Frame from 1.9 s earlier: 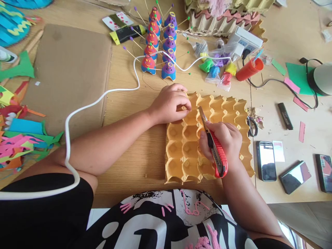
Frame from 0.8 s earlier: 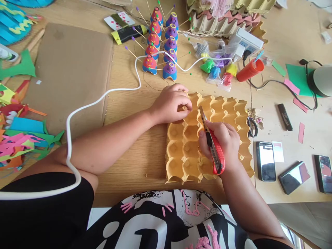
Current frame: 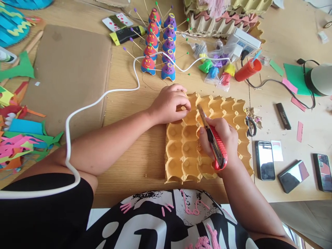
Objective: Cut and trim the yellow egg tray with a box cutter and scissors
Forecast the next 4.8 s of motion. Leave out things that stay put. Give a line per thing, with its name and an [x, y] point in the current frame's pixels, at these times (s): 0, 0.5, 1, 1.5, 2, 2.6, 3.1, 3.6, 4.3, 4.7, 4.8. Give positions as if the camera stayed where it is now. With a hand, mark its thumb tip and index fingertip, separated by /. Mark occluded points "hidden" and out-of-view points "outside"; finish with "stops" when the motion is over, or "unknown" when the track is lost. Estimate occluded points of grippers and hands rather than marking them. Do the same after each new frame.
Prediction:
red box cutter: [214, 142] [216, 144] [209, 137] [209, 135] [212, 136] [212, 144] [213, 141] [215, 143] [209, 141] [209, 145] [210, 139]
right hand: [202, 130]/[205, 127] [201, 129]/[204, 127] [199, 126]/[202, 123] [198, 126]/[201, 122] [200, 127]/[204, 123] [202, 131]/[203, 129] [201, 127]/[204, 131] [200, 130]/[201, 133] stops

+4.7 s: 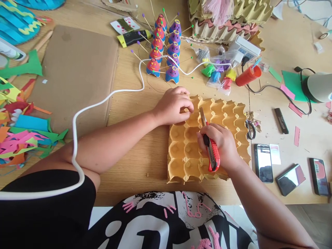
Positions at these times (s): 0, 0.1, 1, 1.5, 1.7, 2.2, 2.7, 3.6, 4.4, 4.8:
red box cutter: [210, 145] [211, 140] [206, 146] [217, 140] [218, 141] [213, 137] [211, 137] [221, 154] [212, 150] [210, 151]
right hand: [199, 131]/[201, 136] [200, 129]/[202, 135] [200, 136]/[201, 142] [202, 130]/[206, 135] [201, 129]/[205, 133] [201, 128]/[204, 131] [199, 128]/[202, 132] [205, 139]/[207, 144] [205, 140]/[204, 146] [203, 141]/[203, 146]

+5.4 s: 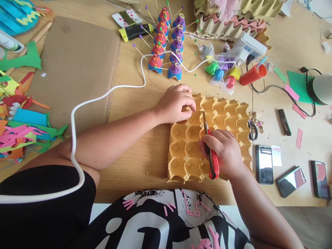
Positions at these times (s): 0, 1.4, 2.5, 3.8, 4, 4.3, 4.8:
red box cutter: [212, 151] [205, 147] [213, 147] [219, 148] [218, 150] [218, 156] [214, 147]
right hand: [204, 141]/[204, 146] [200, 139]/[199, 143] [203, 135]/[202, 139] [205, 135]/[207, 140] [204, 137]/[207, 143] [202, 142]/[206, 147] [201, 135]/[203, 140]

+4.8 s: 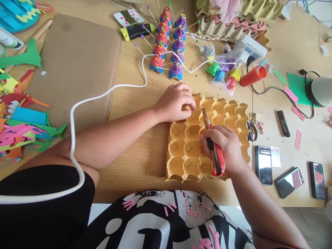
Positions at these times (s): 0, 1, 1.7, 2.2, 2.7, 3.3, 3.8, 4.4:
red box cutter: [215, 147] [217, 144] [220, 140] [223, 133] [226, 140] [215, 139] [223, 149] [230, 146]
right hand: [202, 136]/[203, 140] [200, 131]/[205, 135] [205, 124]/[209, 120] [208, 120]/[212, 119] [207, 122]/[213, 122] [203, 126]/[208, 125] [207, 133]/[213, 131] [210, 131]/[217, 128]

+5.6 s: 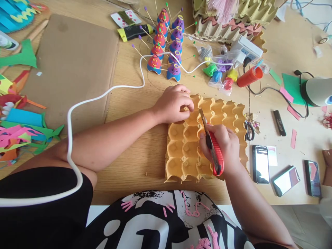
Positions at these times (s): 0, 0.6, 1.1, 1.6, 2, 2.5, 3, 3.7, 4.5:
red box cutter: [213, 147] [221, 157] [219, 149] [217, 151] [219, 150] [232, 139] [214, 149] [216, 153] [209, 147]
right hand: [202, 135]/[205, 133] [206, 140]/[210, 139] [206, 135]/[209, 132] [204, 135]/[208, 134] [204, 134]/[209, 134] [210, 125]/[216, 126] [203, 133]/[205, 133] [202, 136]/[207, 135] [200, 135]/[203, 133]

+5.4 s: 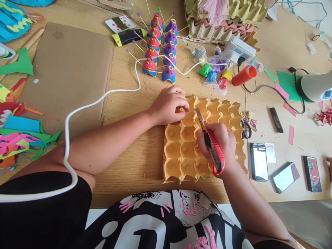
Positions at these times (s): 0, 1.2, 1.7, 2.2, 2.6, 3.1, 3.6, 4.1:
red box cutter: [213, 145] [203, 142] [240, 137] [228, 165] [218, 188] [234, 174] [271, 136] [267, 139]
left hand: [184, 112]/[187, 112] [184, 112]/[187, 112] [183, 111]/[186, 113] [183, 111]/[186, 113] [183, 111]/[186, 112] [185, 110]/[186, 113] [185, 93]/[186, 90] [172, 119]/[166, 120]
right hand: [202, 133]/[203, 129] [198, 129]/[198, 129] [222, 126]/[231, 117] unknown

